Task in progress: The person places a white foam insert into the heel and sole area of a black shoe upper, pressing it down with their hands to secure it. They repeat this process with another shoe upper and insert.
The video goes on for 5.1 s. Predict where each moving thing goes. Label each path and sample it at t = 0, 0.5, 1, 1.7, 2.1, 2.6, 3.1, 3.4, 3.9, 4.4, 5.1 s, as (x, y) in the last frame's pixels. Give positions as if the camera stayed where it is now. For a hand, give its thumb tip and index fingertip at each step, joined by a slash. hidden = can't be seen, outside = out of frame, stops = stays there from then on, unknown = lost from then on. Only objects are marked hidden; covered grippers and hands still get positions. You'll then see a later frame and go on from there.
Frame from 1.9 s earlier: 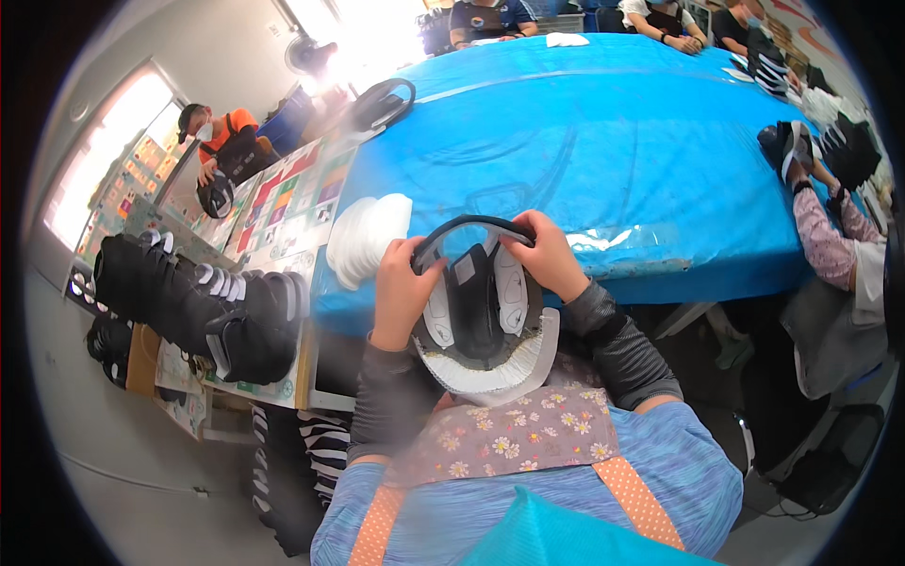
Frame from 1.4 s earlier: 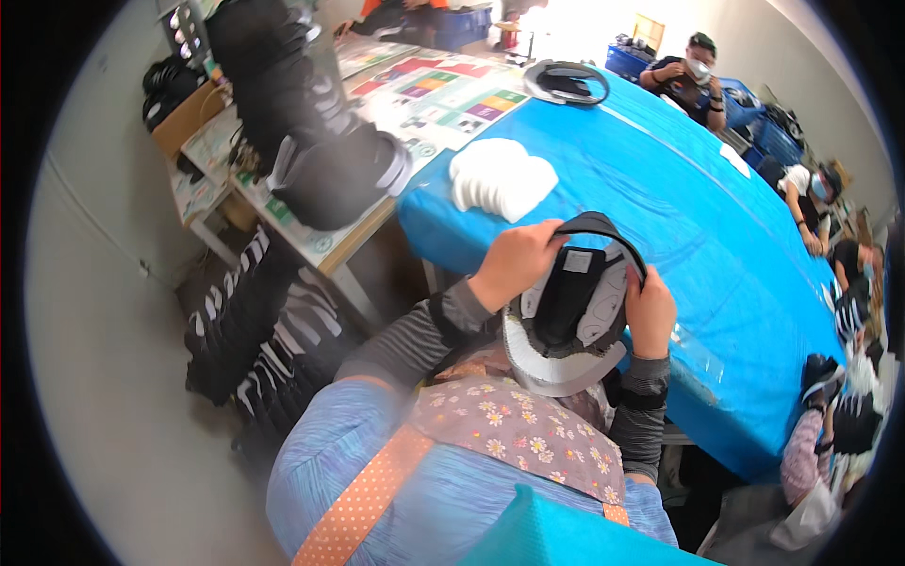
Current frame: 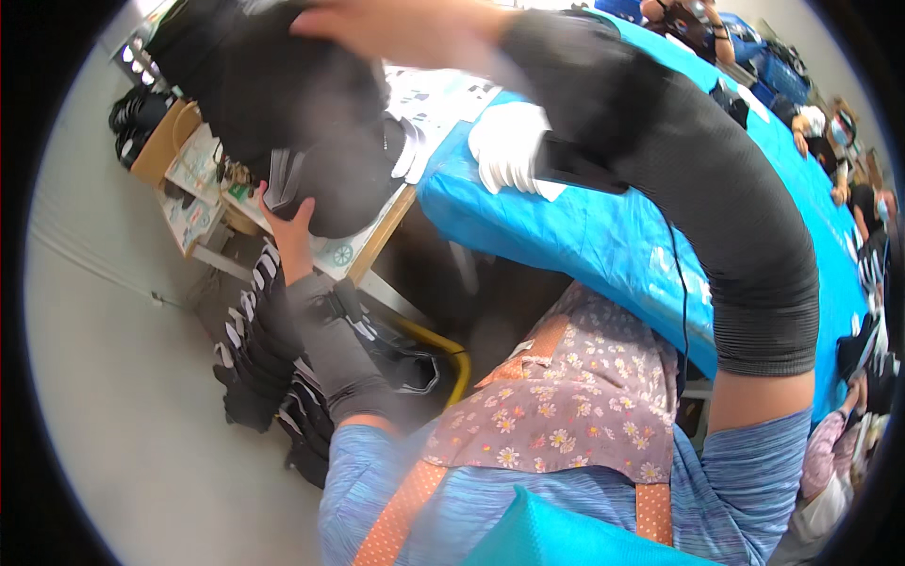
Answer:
black shoe upper: (297, 92) (268, 192) (296, 184) (299, 170) (312, 175) (313, 185) (307, 183) (307, 174) (321, 182) stops
black shoe upper: (730, 102) (730, 102) (730, 102) (730, 102) (730, 102) (730, 102) (730, 102) (730, 102) (730, 102) (730, 102) (788, 128)
left hand: (304, 200)/(267, 189) (323, 211)/(294, 195) (237, 207)/(244, 193) (244, 150)/(260, 113) (281, 124)/(299, 112) (286, 141)/(304, 120) (277, 141)/(292, 124) (261, 141)/(272, 123) (446, 123)/(445, 107) (615, 226)/(619, 207) (612, 224)/(616, 215)
right hand: (292, 45)/(310, 25) (238, 200)/(248, 182) (265, 191)/(277, 175) (279, 163)/(323, 117) (289, 156)/(352, 127) (297, 179)/(354, 143) (475, 356)/(453, 317) (616, 349)/(603, 320) (640, 366)/(624, 335) (677, 157)/(680, 158) (688, 139)/(689, 147)

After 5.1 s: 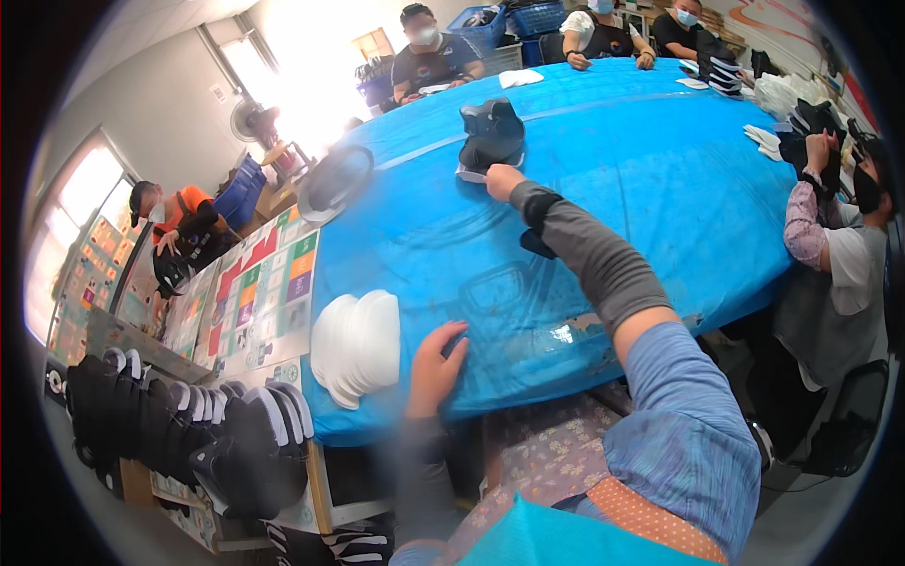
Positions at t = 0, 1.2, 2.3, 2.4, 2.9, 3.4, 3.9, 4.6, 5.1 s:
black shoe upper: (491, 139) (519, 264) (526, 302) (527, 307) (531, 308) (540, 308) (535, 306) (541, 314) (541, 314)
white foam insert: hidden hidden (371, 326) (371, 326) (366, 334) (370, 332) (337, 339) (428, 336) (506, 373)
left hand: (466, 342)/(464, 329) (429, 318)/(426, 297) (383, 344)/(350, 333) (382, 346)/(352, 334) (365, 353)/(349, 343) (364, 353)/(355, 343) (334, 367)/(329, 367) (406, 368)/(391, 358) (456, 386)/(456, 378)
right hand: (484, 182)/(491, 186) (590, 234)/(585, 238) (599, 269)/(592, 259) (597, 272)/(603, 249) (582, 294)/(582, 273) (580, 299)/(579, 286) (577, 302)/(576, 289) (558, 334)/(550, 325) (552, 352)/(535, 331)

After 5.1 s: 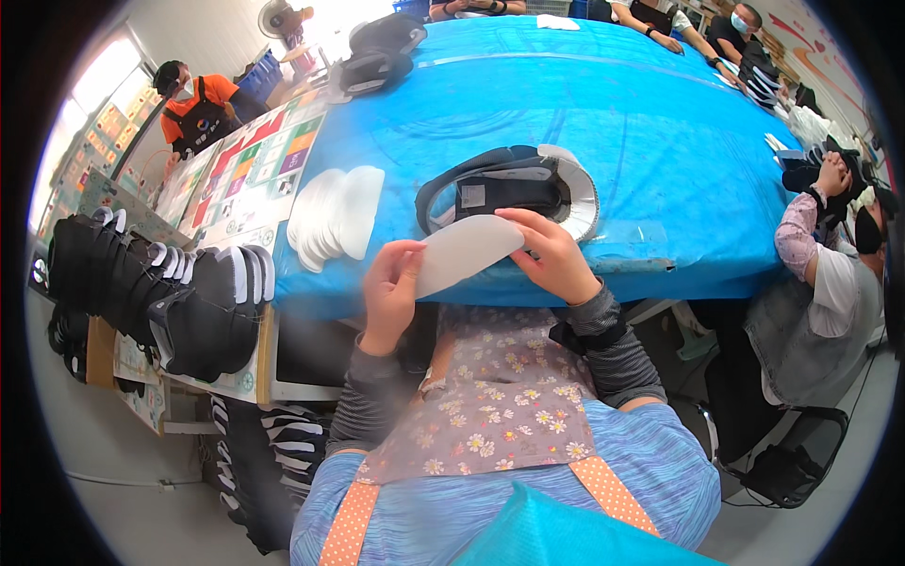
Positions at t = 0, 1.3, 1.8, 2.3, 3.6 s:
black shoe upper: (368, 74) (368, 74) (368, 74) (369, 76) (730, 191)
white foam insert: (464, 252) (542, 189) (537, 210) (528, 213) (526, 204)
left hand: (413, 255)/(415, 249) (395, 143)/(390, 146) (384, 119)/(368, 114) (372, 109)/(354, 106) (655, 156)/(671, 143)
right hand: (514, 246)/(500, 215) (582, 222)/(580, 211) (580, 243)/(575, 224) (571, 251)/(567, 228) (567, 235)/(568, 221)

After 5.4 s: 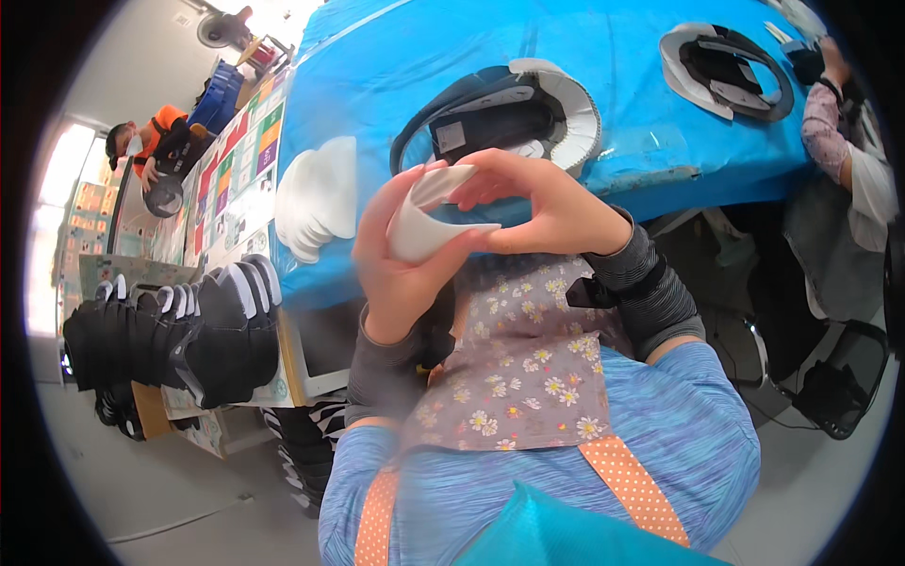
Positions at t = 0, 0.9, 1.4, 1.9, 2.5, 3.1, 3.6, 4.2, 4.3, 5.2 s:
black shoe upper: (498, 125) (486, 155) (434, 235) (437, 264) (437, 249) (458, 244) stops
white foam insert: (421, 219) (535, 94) (575, 119) (455, 171) (445, 240) (439, 240) (434, 236) (414, 221) (409, 216) (407, 209)
left hand: (478, 235)/(419, 163) (407, 175)/(386, 143) (316, 160)/(339, 150) (319, 191)/(348, 163) (312, 200)/(356, 158) (343, 210)/(385, 163) (350, 211)/(386, 166) (349, 204)/(389, 165) (349, 199)/(391, 164) (371, 193)/(394, 168)
right hand: (477, 247)/(450, 171) (558, 147)/(575, 77) (659, 238)/(620, 21) (490, 235)/(500, 121) (476, 273)/(489, 208) (470, 277)/(489, 200) (468, 283)/(489, 192) (452, 270)/(480, 186) (448, 269)/(476, 185) (437, 264)/(477, 198)

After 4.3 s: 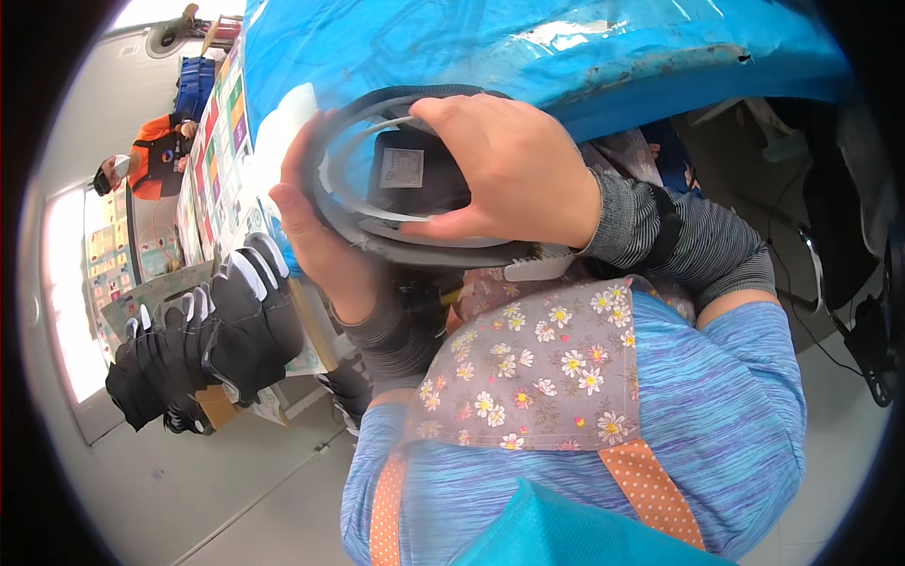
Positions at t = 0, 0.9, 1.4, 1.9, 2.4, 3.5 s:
left hand: (260, 191)/(316, 115) (288, 168)/(322, 118) (290, 175)/(310, 130) (326, 171)/(314, 152) (339, 180)/(318, 156) (325, 167)/(312, 175)
right hand: (420, 222)/(425, 106) (405, 218)/(432, 122) (403, 222)/(426, 125) (397, 231)/(425, 138) (395, 233)/(420, 152) (400, 242)/(414, 150)

